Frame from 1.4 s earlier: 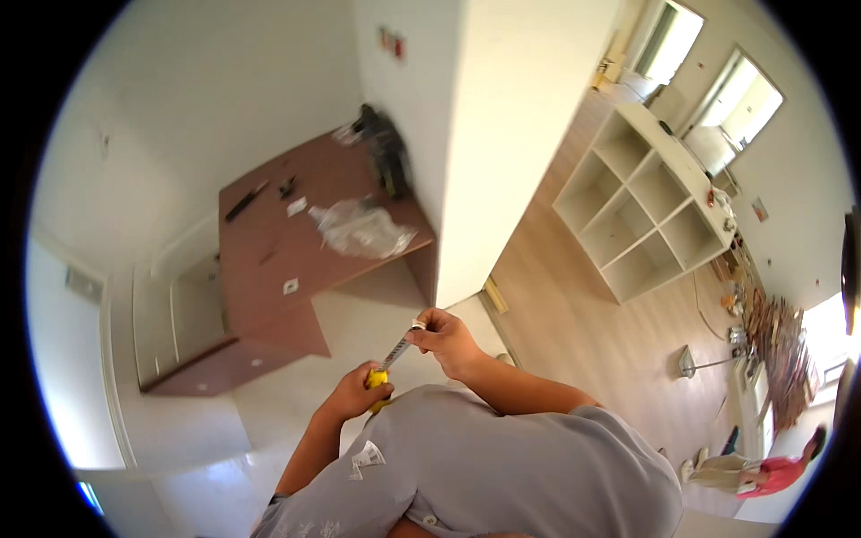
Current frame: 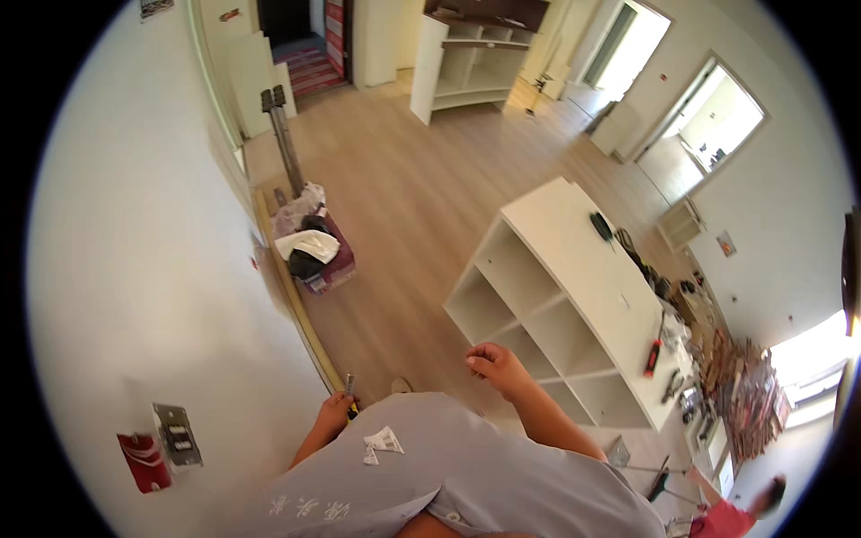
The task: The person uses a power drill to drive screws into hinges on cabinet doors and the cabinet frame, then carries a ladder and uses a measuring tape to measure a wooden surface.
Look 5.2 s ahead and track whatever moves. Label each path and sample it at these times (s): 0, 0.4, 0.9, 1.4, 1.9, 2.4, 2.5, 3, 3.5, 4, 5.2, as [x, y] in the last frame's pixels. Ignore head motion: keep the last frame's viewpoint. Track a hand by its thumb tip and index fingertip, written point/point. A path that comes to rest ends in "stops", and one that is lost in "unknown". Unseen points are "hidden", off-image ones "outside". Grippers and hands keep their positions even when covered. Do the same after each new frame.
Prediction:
yellow tape measure: [351, 408] [346, 356] [349, 230] [360, 142] [423, 73] [466, 28] [469, 25] [487, 24] hidden hidden [481, 9]
left hand: [351, 397]/[357, 402] [346, 357]/[350, 361] [349, 290]/[346, 292] [370, 148]/[366, 155] [427, 74]/[423, 80] [466, 27]/[466, 24] [466, 23]/[466, 20] [446, 17]/[446, 14] [453, 21]/[453, 18] [457, 20]/[458, 18] [451, 19]/[450, 19]
right hand: [470, 359]/[467, 357] [447, 272]/[444, 273] [461, 179]/[458, 182] [448, 128]/[447, 131] [462, 76]/[461, 80] [466, 32]/[462, 38] [469, 29]/[467, 33] [485, 27]/[486, 20] [470, 21]/[468, 20] [477, 22]/[476, 19] [467, 22]/[465, 21]

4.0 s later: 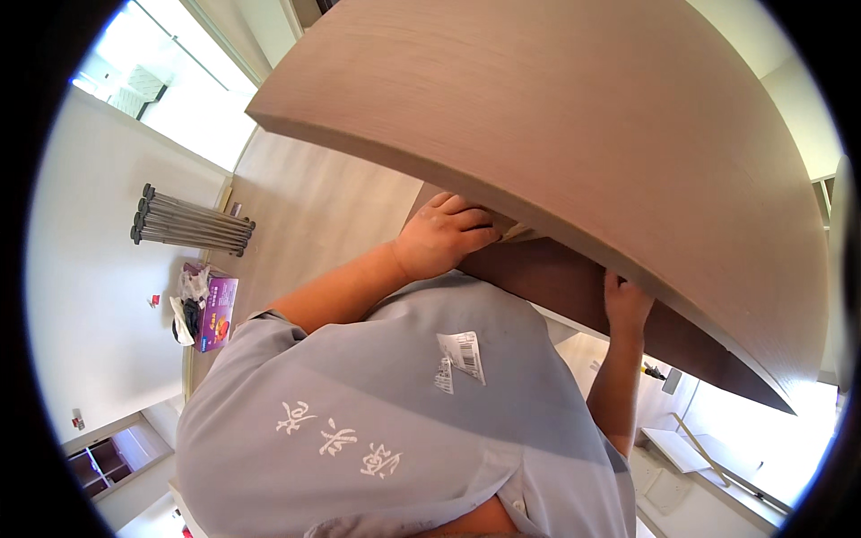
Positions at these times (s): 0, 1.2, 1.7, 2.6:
tan canvas tool bag: [511, 229] [518, 187] [521, 184] [518, 193]
left hand: [478, 244]/[496, 235] [501, 201]/[503, 199] [489, 251]/[495, 235] [474, 249]/[478, 238]
right hand: [612, 262]/[624, 248] [556, 252]/[553, 245] [569, 242]/[569, 220] [574, 258]/[568, 241]

